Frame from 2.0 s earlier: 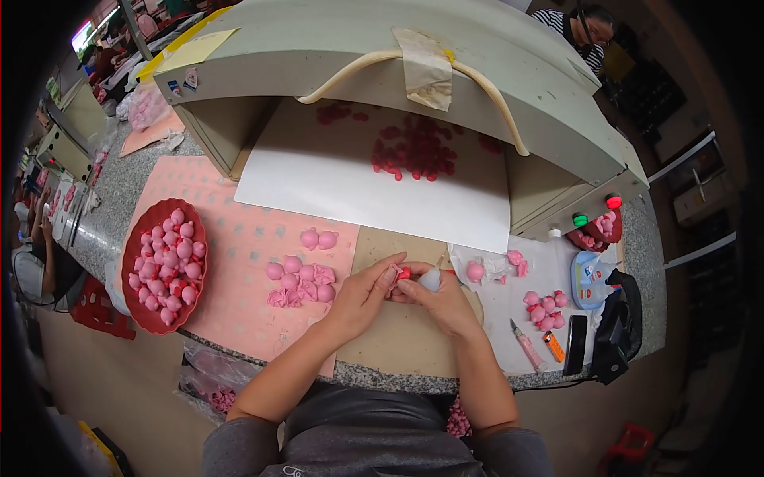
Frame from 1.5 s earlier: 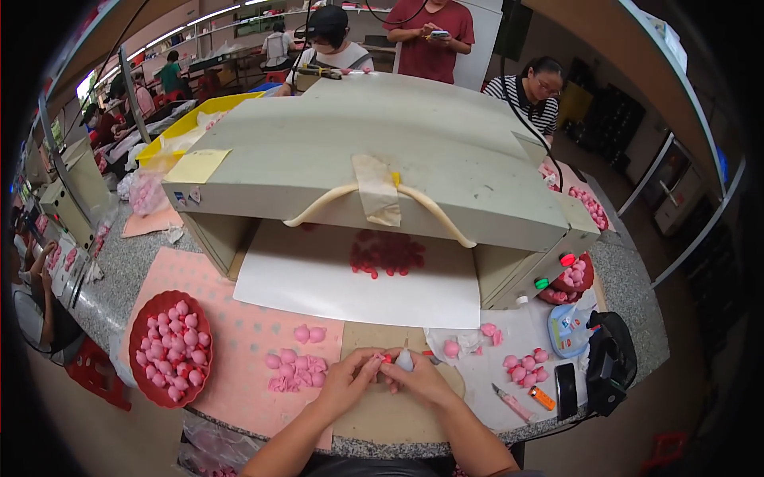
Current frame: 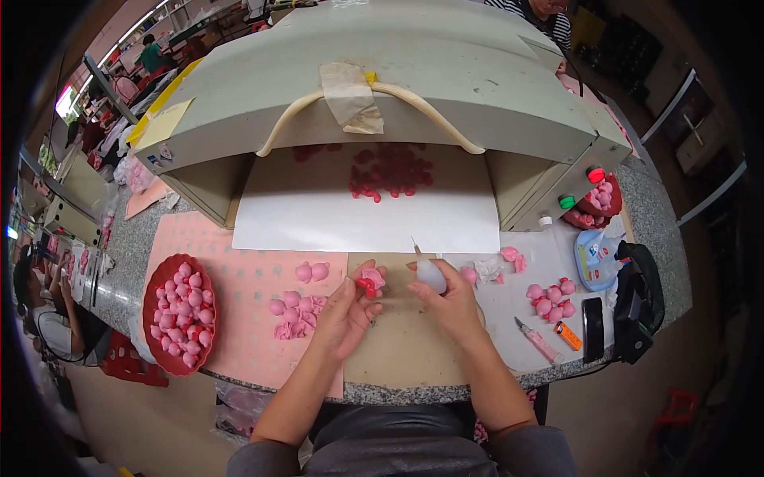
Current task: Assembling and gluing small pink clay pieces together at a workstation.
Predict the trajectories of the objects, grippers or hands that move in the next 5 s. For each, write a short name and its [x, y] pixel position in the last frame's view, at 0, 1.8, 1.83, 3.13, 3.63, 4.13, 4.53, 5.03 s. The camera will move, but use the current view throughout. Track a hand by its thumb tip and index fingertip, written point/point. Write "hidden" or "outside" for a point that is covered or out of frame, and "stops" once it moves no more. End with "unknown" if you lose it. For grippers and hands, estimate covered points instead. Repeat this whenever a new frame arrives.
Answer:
pink figure body with red feet: [370, 283] [382, 293] stops
left hand: [350, 279]/[370, 264] [365, 282]/[389, 279] stops

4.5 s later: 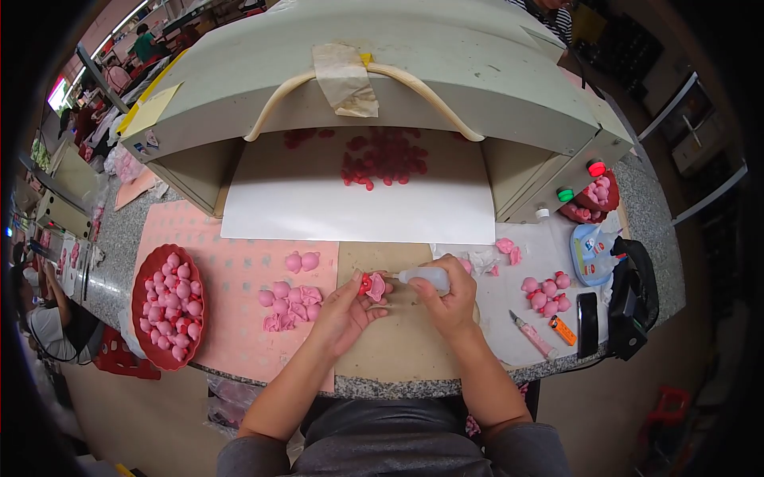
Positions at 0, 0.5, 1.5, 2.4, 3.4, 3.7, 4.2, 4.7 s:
small glue bottle: [426, 279] [425, 279] [433, 278] [434, 275] [432, 276] [432, 280] [424, 283] [542, 274]
pink figure body with red feet: [372, 285] [373, 283] [378, 276] [374, 272] [372, 270] [371, 269] [371, 269] [361, 272]
left hand: [355, 273]/[382, 276] [355, 274]/[381, 273] [367, 286]/[372, 261] [366, 287]/[367, 257] [362, 284]/[365, 256] [361, 281]/[364, 256] [362, 281]/[365, 257] [342, 272]/[360, 259]
right hand: [410, 280]/[425, 273] [407, 284]/[423, 274] [413, 280]/[430, 272] [417, 276]/[433, 268] [415, 277]/[429, 272] [417, 279]/[430, 274] [410, 283]/[423, 277] [518, 268]/[532, 265]

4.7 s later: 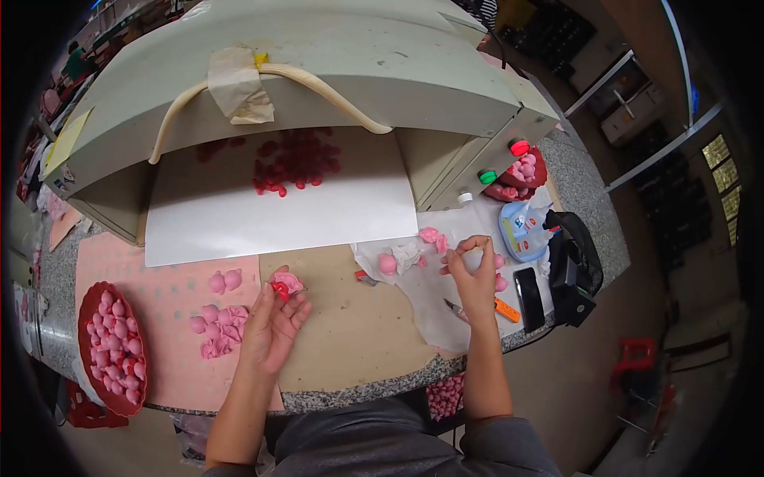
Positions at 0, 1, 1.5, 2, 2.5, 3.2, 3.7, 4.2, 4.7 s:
small glue bottle: [473, 259] [389, 324] [367, 297] [354, 299] [360, 300] [335, 305] [339, 311] [335, 316] [332, 307]
pink figure body with red feet: [285, 284] [296, 283] [307, 292] [312, 294] [311, 298] [293, 310] [292, 314] [297, 314] [300, 303]
round pink figure head: hidden [358, 317] [331, 290] [320, 290] [323, 295] [292, 303] [291, 309] [295, 309] [291, 300]
left hand: [266, 287]/[283, 270] [278, 286]/[295, 269] [290, 290]/[309, 276] [300, 293]/[314, 276] [314, 308]/[314, 284] [280, 316]/[280, 296] [278, 321]/[276, 305] [282, 322]/[279, 307] [281, 310]/[279, 288]
right hand: [446, 255]/[462, 251] [373, 325]/[367, 309] [341, 304]/[335, 282] [326, 303]/[320, 278] [327, 308]/[326, 282] [305, 314]/[299, 291] [309, 319]/[301, 301] [297, 324]/[290, 299] [299, 313]/[294, 291]

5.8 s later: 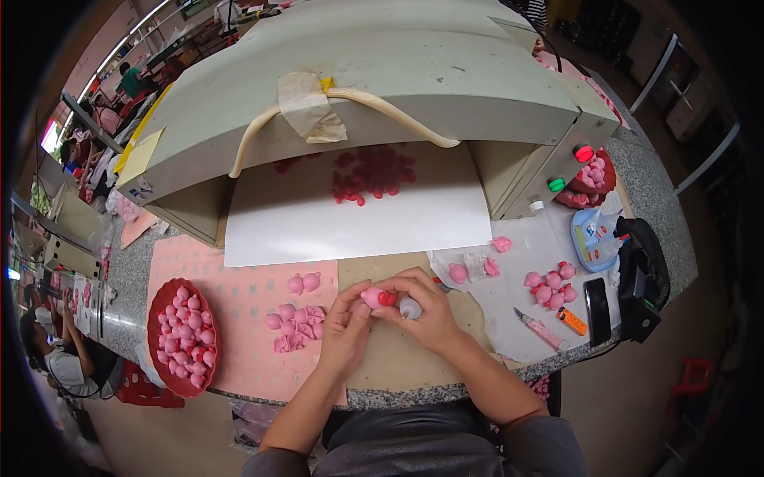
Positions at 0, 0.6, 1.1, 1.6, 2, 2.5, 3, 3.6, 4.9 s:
small glue bottle: [409, 308] [400, 311] [424, 304] [411, 305] [403, 310] [444, 331] [462, 328] [484, 328] [480, 334]
pink figure body with red feet: [384, 298] [370, 298] [230, 311] hidden hidden hidden hidden hidden hidden
round pink figure head: [371, 297] [359, 298] [226, 319] hidden hidden hidden hidden hidden hidden
left hand: [366, 308]/[367, 285] [360, 304]/[370, 286] [235, 323]/[222, 313] outside outside [322, 355]/[317, 337] [413, 312]/[424, 288] [385, 243]/[385, 205] [390, 147]/[387, 138]
right hand: [378, 316]/[382, 288] [375, 314]/[377, 287] [397, 305]/[395, 281] [388, 307]/[384, 288] [381, 316]/[379, 295] [417, 335]/[421, 311] [439, 329]/[446, 306] [460, 333]/[466, 314] [457, 340]/[463, 318]

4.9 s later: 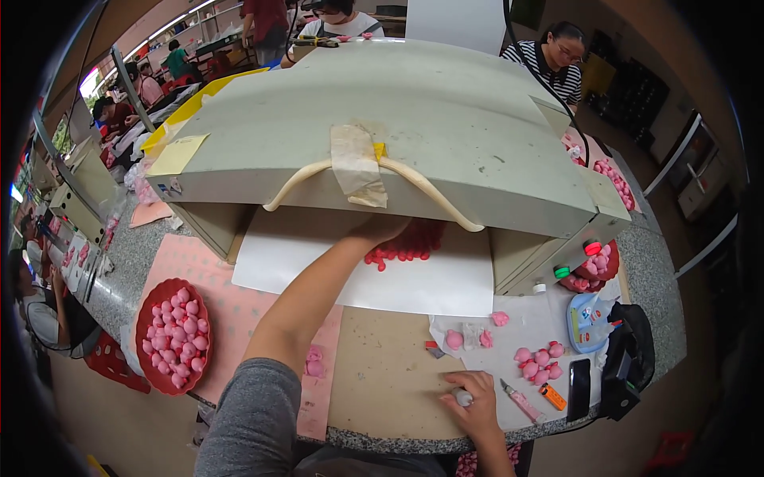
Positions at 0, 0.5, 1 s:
small glue bottle: [463, 397] [464, 388] [352, 353]
right hand: [441, 399]/[450, 380] [439, 391]/[440, 375] [330, 360]/[328, 346]

